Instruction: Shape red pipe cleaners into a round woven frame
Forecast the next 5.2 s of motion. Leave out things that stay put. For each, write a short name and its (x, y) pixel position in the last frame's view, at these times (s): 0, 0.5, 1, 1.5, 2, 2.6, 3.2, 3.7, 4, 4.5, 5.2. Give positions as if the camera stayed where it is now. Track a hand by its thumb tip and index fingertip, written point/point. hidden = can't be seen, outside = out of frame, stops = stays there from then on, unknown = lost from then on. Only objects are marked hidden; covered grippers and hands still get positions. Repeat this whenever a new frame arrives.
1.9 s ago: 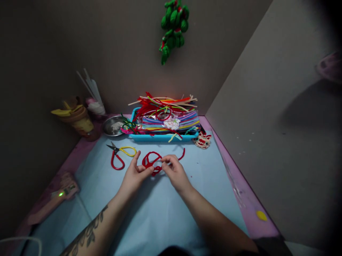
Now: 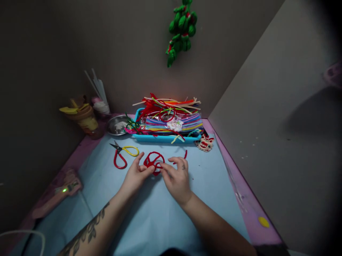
round red pipe cleaner frame: (154, 164) (157, 163) (157, 167) (158, 164) (157, 163) (157, 169) (159, 165) (159, 165) (163, 164) (160, 164) (159, 162)
left hand: (157, 166)/(144, 154) (159, 170)/(146, 152) (158, 168)/(148, 153) (158, 167)/(149, 154) (158, 170)/(147, 150) (148, 162)/(138, 148) (155, 167)/(148, 157) (155, 169)/(154, 161) (156, 171)/(158, 162) (156, 167)/(153, 157) (157, 169)/(150, 158)
right hand: (163, 168)/(159, 164) (162, 172)/(158, 172) (158, 176)/(157, 175) (160, 173)/(157, 175) (160, 169)/(160, 170) (162, 170)/(159, 170) (161, 171)/(161, 167) (158, 171)/(158, 167) (161, 168)/(160, 168) (163, 172)/(159, 170) (159, 168)/(157, 170)

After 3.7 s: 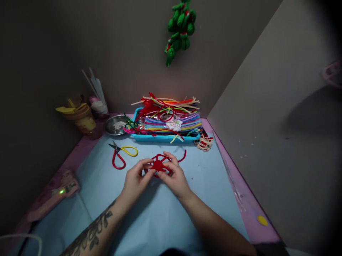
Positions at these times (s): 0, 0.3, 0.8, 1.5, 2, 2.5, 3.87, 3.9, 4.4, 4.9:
round red pipe cleaner frame: (158, 165) (162, 164) (160, 164) (159, 162) (159, 162) (151, 156) (160, 161) (160, 161) (160, 160) (157, 164)
left hand: (154, 169)/(153, 162) (155, 172)/(157, 162) (155, 168)/(152, 158) (156, 170)/(149, 158) (156, 169)/(148, 155) (151, 163)/(140, 152) (158, 166)/(149, 158) (158, 166)/(149, 158) (159, 167)/(150, 159) (155, 163)/(146, 156)
right hand: (158, 171)/(158, 168) (161, 168)/(159, 168) (162, 172)/(159, 171) (158, 168)/(157, 170) (158, 168)/(157, 168) (165, 167)/(164, 158) (159, 168)/(159, 169) (159, 168)/(159, 169) (159, 168)/(158, 168) (162, 166)/(161, 167)

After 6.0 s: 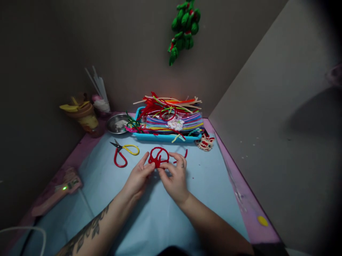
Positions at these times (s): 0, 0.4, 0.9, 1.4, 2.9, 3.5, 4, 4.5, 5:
round red pipe cleaner frame: (159, 158) (159, 159) (160, 162) (159, 165) (157, 167) (157, 163) stops
left hand: (157, 163)/(149, 153) (158, 163)/(146, 152) (158, 163)/(145, 151) (158, 166)/(145, 151) (160, 173)/(148, 149) (158, 170)/(147, 148) stops

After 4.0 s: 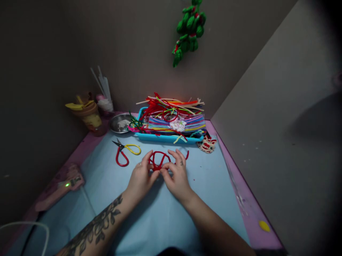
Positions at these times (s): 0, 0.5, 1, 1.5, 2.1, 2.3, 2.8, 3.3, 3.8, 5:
round red pipe cleaner frame: (160, 161) (159, 162) (160, 164) (162, 160) (157, 173) (159, 166) (163, 161) (160, 162) (163, 163) (160, 163)
left hand: (157, 170)/(152, 152) (157, 170)/(149, 149) (159, 168)/(150, 150) (161, 165)/(152, 153) (158, 163)/(158, 161) (152, 158)/(151, 155) (159, 167)/(157, 159) (159, 163)/(153, 155) (162, 165)/(154, 157) (161, 167)/(153, 154)
right hand: (165, 169)/(162, 171) (164, 168)/(162, 170) (165, 164)/(163, 168) (164, 166)/(164, 168) (159, 180)/(161, 181) (160, 171)/(163, 174) (165, 162)/(163, 169) (166, 162)/(164, 166) (163, 166)/(165, 172) (166, 164)/(165, 164)

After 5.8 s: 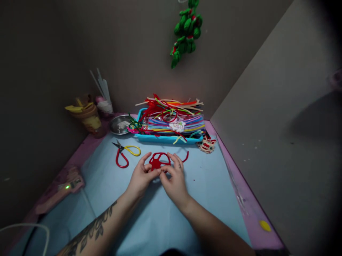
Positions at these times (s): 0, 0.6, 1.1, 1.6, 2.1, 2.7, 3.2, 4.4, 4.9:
round red pipe cleaner frame: (160, 162) (159, 163) (162, 162) (158, 162) (160, 164) (164, 160) (161, 161) (169, 157) (159, 162)
left hand: (163, 169)/(151, 154) (163, 169)/(151, 156) (161, 168)/(150, 153) (156, 163)/(149, 154) (157, 164)/(152, 156) (157, 164)/(151, 158) (157, 169)/(154, 154) (159, 167)/(151, 153) (156, 161)/(150, 155)
right hand: (163, 171)/(159, 173) (163, 172)/(159, 174) (165, 170)/(163, 172) (165, 170)/(162, 167) (163, 170)/(160, 170) (163, 167)/(163, 170) (160, 169)/(160, 173) (168, 162)/(171, 160) (162, 167)/(166, 159)

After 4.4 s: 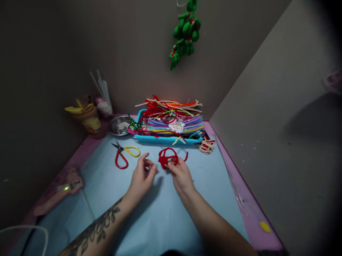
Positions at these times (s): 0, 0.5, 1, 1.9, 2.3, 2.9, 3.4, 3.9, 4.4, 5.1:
round red pipe cleaner frame: (168, 158) (159, 163) (161, 164) (159, 164) (155, 161) (158, 173) (157, 172) (160, 164) stops
left hand: (158, 168)/(150, 154) (155, 162)/(150, 156) (155, 162)/(149, 158) (153, 161)/(148, 160) (150, 160)/(145, 155) (150, 164)/(150, 156) (149, 170)/(154, 164) (154, 169)/(155, 165) (153, 162)/(151, 157) (154, 165)/(148, 155)
right hand: (168, 163)/(171, 161) (162, 168)/(166, 160) (159, 171)/(162, 161) (158, 172)/(166, 162) (162, 171)/(169, 159) (180, 157)/(177, 165) (165, 174)/(161, 170) (169, 168)/(165, 169) (170, 167)/(166, 168) (169, 166)/(165, 165)

